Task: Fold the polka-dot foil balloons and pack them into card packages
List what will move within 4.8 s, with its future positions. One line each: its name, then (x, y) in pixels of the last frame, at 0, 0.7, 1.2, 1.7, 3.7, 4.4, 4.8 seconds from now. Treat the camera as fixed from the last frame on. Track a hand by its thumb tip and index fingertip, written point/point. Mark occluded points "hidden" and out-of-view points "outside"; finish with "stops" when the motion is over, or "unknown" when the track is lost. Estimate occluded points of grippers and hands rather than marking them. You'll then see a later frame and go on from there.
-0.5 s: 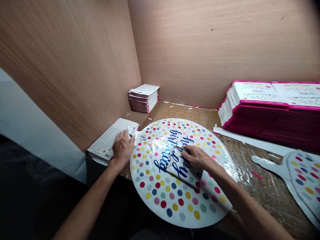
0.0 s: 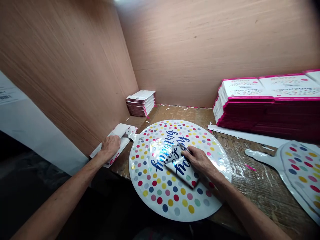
folded polka-dot foil balloon: (184, 170) (208, 182) (188, 185) (189, 186) (172, 160) hidden hidden
white card package with pink trim: (114, 143) (167, 158) (165, 159) (168, 154) (161, 138) (188, 155) (198, 175)
left hand: (120, 140)/(117, 143) (150, 152)/(158, 150) (166, 166)/(169, 160) (163, 163)/(164, 166) unknown
right hand: (182, 151)/(189, 157) (204, 164)/(210, 170) (182, 168)/(191, 174) (184, 168)/(190, 174) (169, 174)/(164, 159) (186, 201)/(176, 187) (206, 188)/(203, 187)

